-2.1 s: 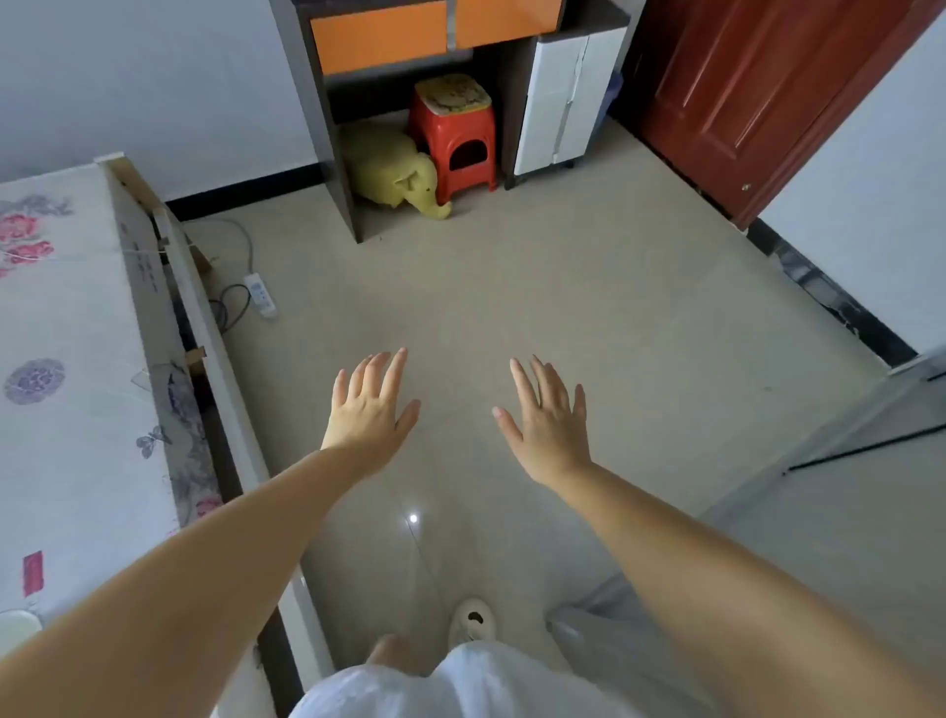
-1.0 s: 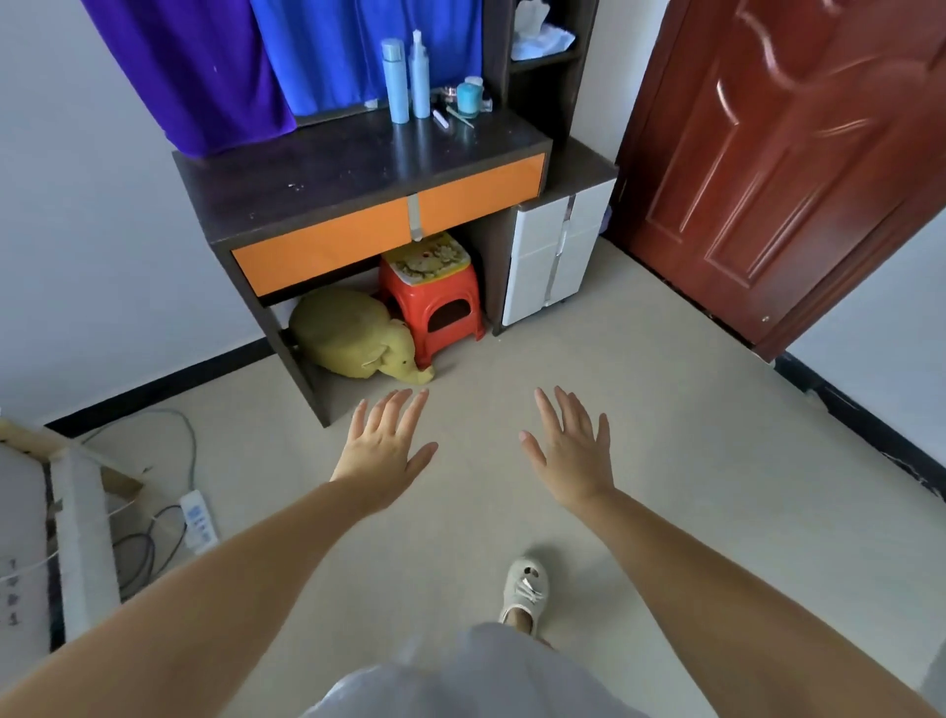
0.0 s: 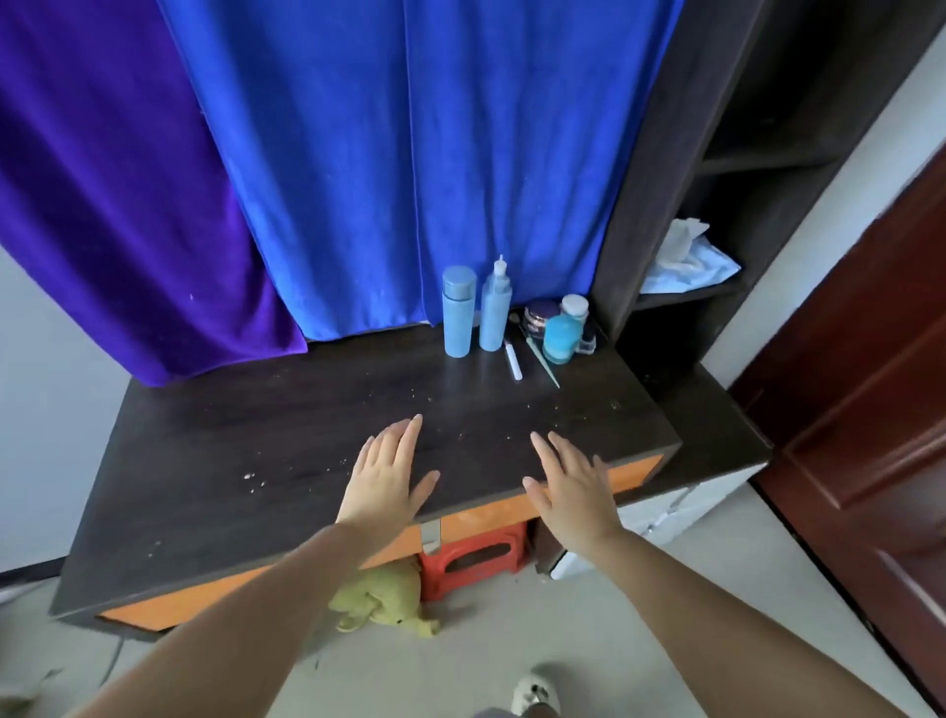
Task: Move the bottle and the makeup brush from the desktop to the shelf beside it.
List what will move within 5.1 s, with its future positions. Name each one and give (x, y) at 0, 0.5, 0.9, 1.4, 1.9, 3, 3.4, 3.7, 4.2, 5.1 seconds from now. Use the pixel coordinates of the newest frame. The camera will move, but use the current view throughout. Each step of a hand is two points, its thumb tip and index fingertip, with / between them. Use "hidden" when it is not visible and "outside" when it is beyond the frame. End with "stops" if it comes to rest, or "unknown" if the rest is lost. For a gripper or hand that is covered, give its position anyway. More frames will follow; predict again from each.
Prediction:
light blue capped bottle: (458, 312) (458, 312) (456, 307) (533, 254) (822, 131) (774, 65) stops
light blue pump bottle: (495, 306) (495, 306) (496, 303) (622, 243) (911, 119) (816, 64) (805, 59) (811, 53) stops
small glass bottle with black cap: (587, 342) (587, 342) (587, 342) (587, 342) (587, 342) (587, 342) (587, 342) (587, 342) (587, 342) (604, 331)
left hand: (436, 471)/(415, 426) (472, 330)/(441, 308) (474, 322)/(455, 310) (553, 271)/(533, 253) (851, 146)/(827, 113) (792, 83)/(762, 55) (784, 81)/(754, 58) (783, 87)/(745, 58) (658, 255)/(654, 238) (584, 344)/(553, 321)
right hand: (529, 471)/(538, 428) (492, 329)/(505, 302) (489, 320)/(497, 310) (603, 266)/(615, 253) (881, 134)/(898, 121) (791, 97)/(821, 67) (781, 93)/(808, 68) (794, 100)/(828, 67) (702, 256)/(691, 249) (600, 334)/(602, 320)

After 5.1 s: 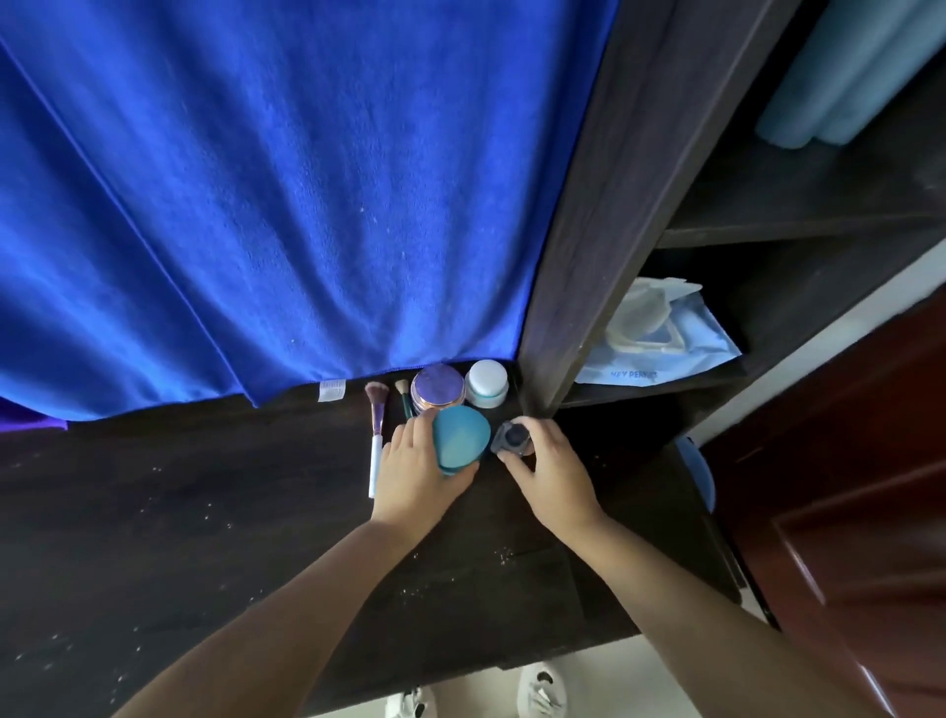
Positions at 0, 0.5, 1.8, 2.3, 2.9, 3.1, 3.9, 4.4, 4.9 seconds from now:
teal cream jar: (458, 440) (881, 290) (853, 135) stops
small glass bottle with black cap: (511, 440) outside (898, 153) stops
dark jar with shiny copper lid: (438, 388) (438, 388) (438, 388) (445, 388) (460, 376) (549, 363) (764, 124) (771, 106) (766, 112)
white cream jar with blue band: (486, 383) (486, 383) (486, 383) (485, 382) (517, 396) (646, 356) (834, 179) (811, 169) (804, 161)
left hand: (474, 462)/(436, 417) outside/(940, 210) (478, 353)/(478, 322) (464, 398)/(434, 353) (485, 394)/(454, 337) (578, 411)/(558, 301) (787, 154)/(748, 51) (770, 125)/(753, 69) (762, 287)/(776, 270)
right hand: (500, 450)/(511, 423) (918, 264)/outside (638, 363)/(635, 371) (473, 397)/(495, 353) (496, 412)/(521, 357) (617, 387)/(655, 308) (827, 190)/(901, 126) (826, 198)/(886, 138) (836, 286)/(845, 244)

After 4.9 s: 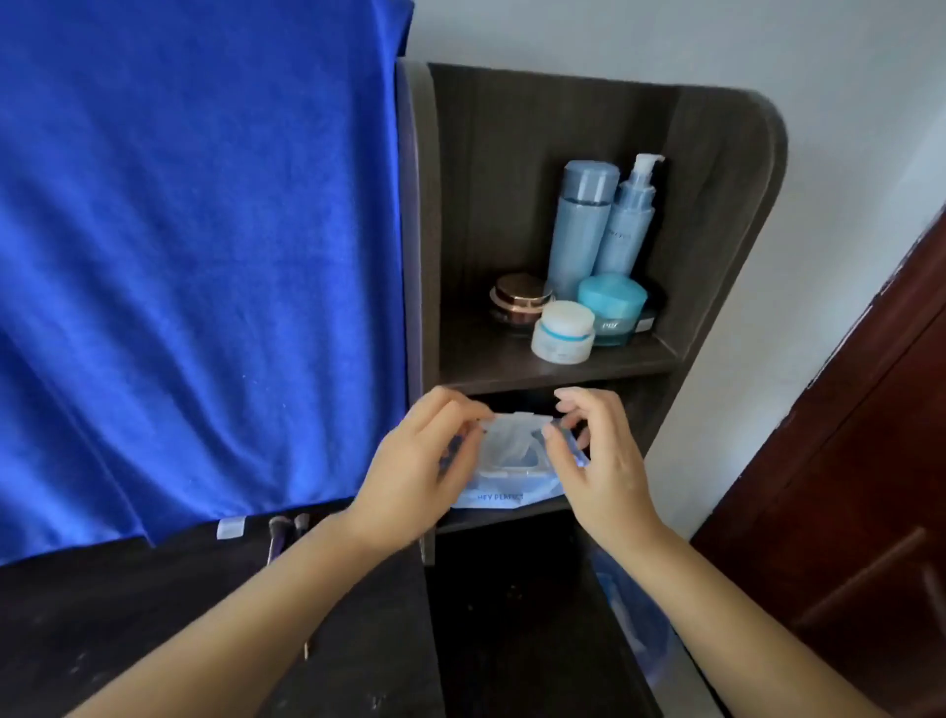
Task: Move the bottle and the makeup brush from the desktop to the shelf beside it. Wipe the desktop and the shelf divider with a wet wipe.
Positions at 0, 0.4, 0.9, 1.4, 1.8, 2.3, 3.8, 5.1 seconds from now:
white-handled makeup brush: (276, 540) (276, 540) (243, 561) (386, 352) (469, 338) (474, 357) (467, 372) (467, 372)
green-handled makeup brush: (301, 530) (301, 530) (269, 550) (515, 339) (504, 333) (507, 366) stops
white wet wipe: hidden hidden hidden hidden hidden hidden (539, 441) (343, 682)
left hand: (477, 427)/(492, 414) (235, 604)/(235, 597) (249, 602)/(236, 608) (398, 428)/(389, 440) (467, 361)/(449, 366) (489, 380)/(471, 382) (490, 443)/(494, 440) outside
right hand: (548, 422)/(557, 392) (313, 605)/(324, 593) (306, 588)/(320, 588) (505, 399)/(515, 394) (502, 348)/(497, 323) (543, 343)/(524, 326) (547, 430)/(550, 430) outside/(338, 686)

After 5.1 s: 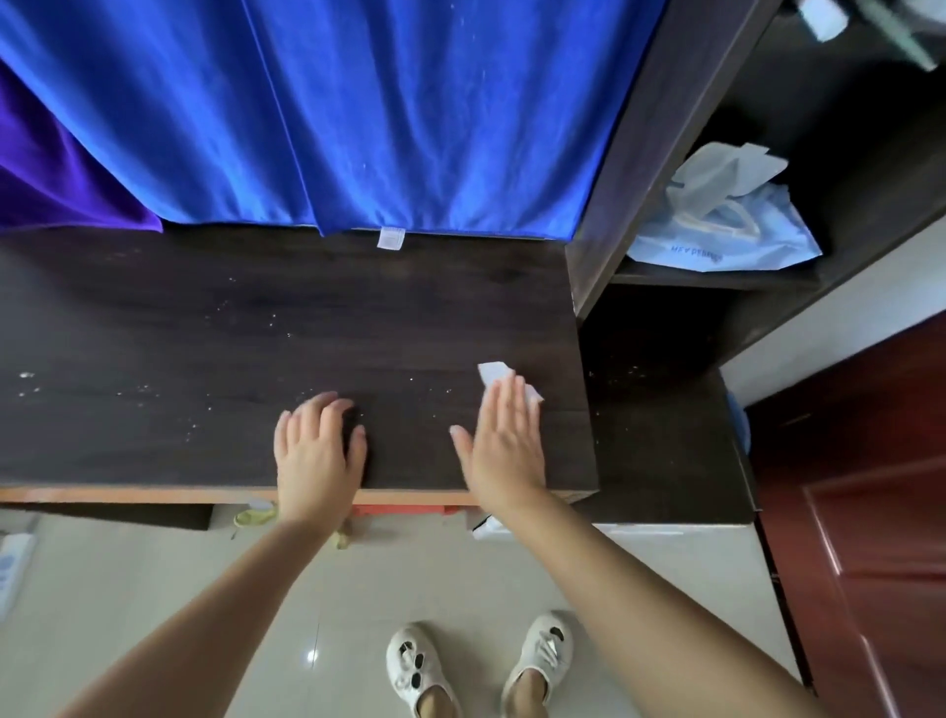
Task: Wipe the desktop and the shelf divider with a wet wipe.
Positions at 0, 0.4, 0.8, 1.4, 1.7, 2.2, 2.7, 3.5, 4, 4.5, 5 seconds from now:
white wet wipe: (506, 383) (574, 380) (399, 398) (411, 361) (474, 289) (496, 258) (535, 266) (365, 334) (449, 391) (296, 363) (62, 404)
left hand: (355, 425)/(343, 413) (324, 412)/(316, 396) (319, 411)/(315, 398) (314, 418)/(315, 398) (316, 416)/(313, 394) (310, 417)/(300, 389) (307, 421)/(306, 388) (69, 406)/(81, 382) (58, 407)/(74, 380) outside outside
right hand: (457, 421)/(496, 388) (531, 414)/(570, 376) (394, 458)/(404, 405) (405, 415)/(409, 371) (436, 321)/(469, 290) (457, 286)/(490, 260) (494, 288)/(533, 269) (325, 363)/(374, 338) (401, 410)/(452, 390) (256, 401)/(306, 361) (23, 469)/(73, 426)

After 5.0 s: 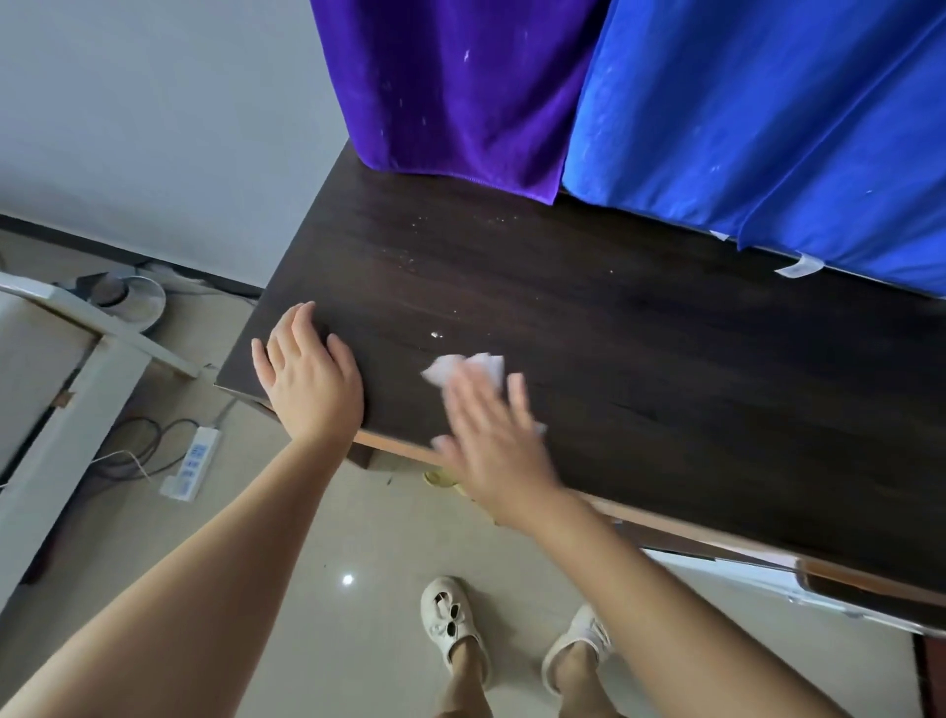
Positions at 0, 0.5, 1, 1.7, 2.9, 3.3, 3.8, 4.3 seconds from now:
white wet wipe: (467, 375) (391, 340) (671, 280) (579, 224) (527, 230) (312, 342) (272, 303) (504, 331)
left hand: (323, 339)/(304, 308) (321, 332)/(304, 307) (332, 338)/(331, 325) (332, 336)/(332, 326) (222, 304)/(255, 298) (198, 299)/(253, 303) (232, 299)/(253, 316) (259, 311)/(258, 309)
right hand: (445, 437)/(459, 396) (362, 389)/(368, 334) (621, 288)/(663, 274) (528, 235)/(567, 216) (486, 255)/(521, 233) (288, 400)/(309, 357) (258, 351)/(235, 294) (491, 387)/(489, 319)

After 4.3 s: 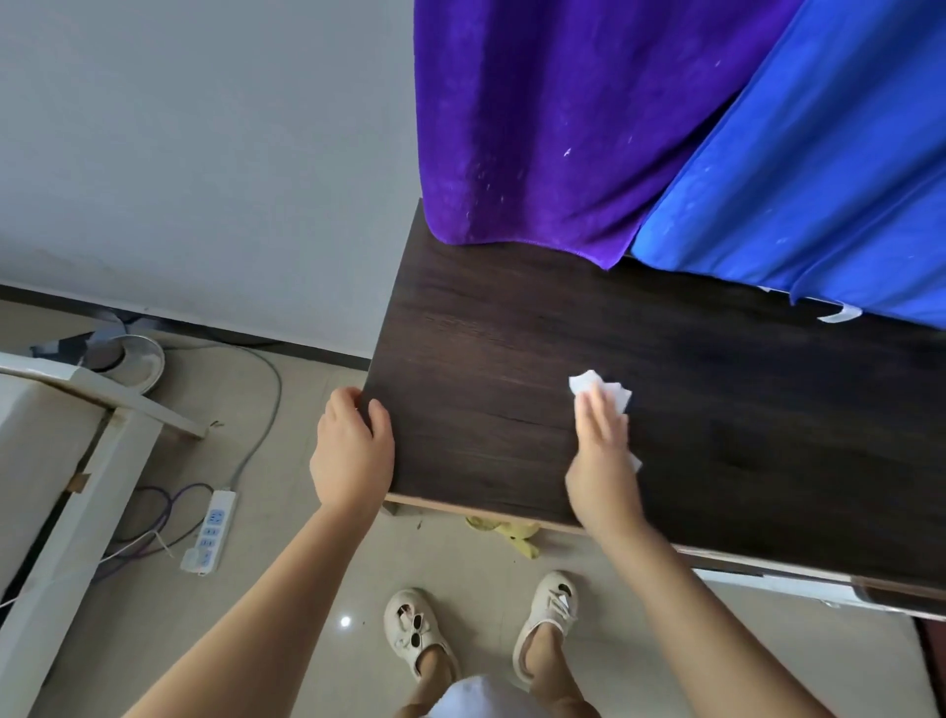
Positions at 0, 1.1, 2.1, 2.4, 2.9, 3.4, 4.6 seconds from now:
white wet wipe: (602, 397) outside outside outside outside outside (915, 425)
left hand: (370, 401)/(360, 395) (937, 547)/outside outside outside outside outside outside
right hand: (594, 451)/(584, 387) outside outside outside outside outside (924, 447)/(908, 413)

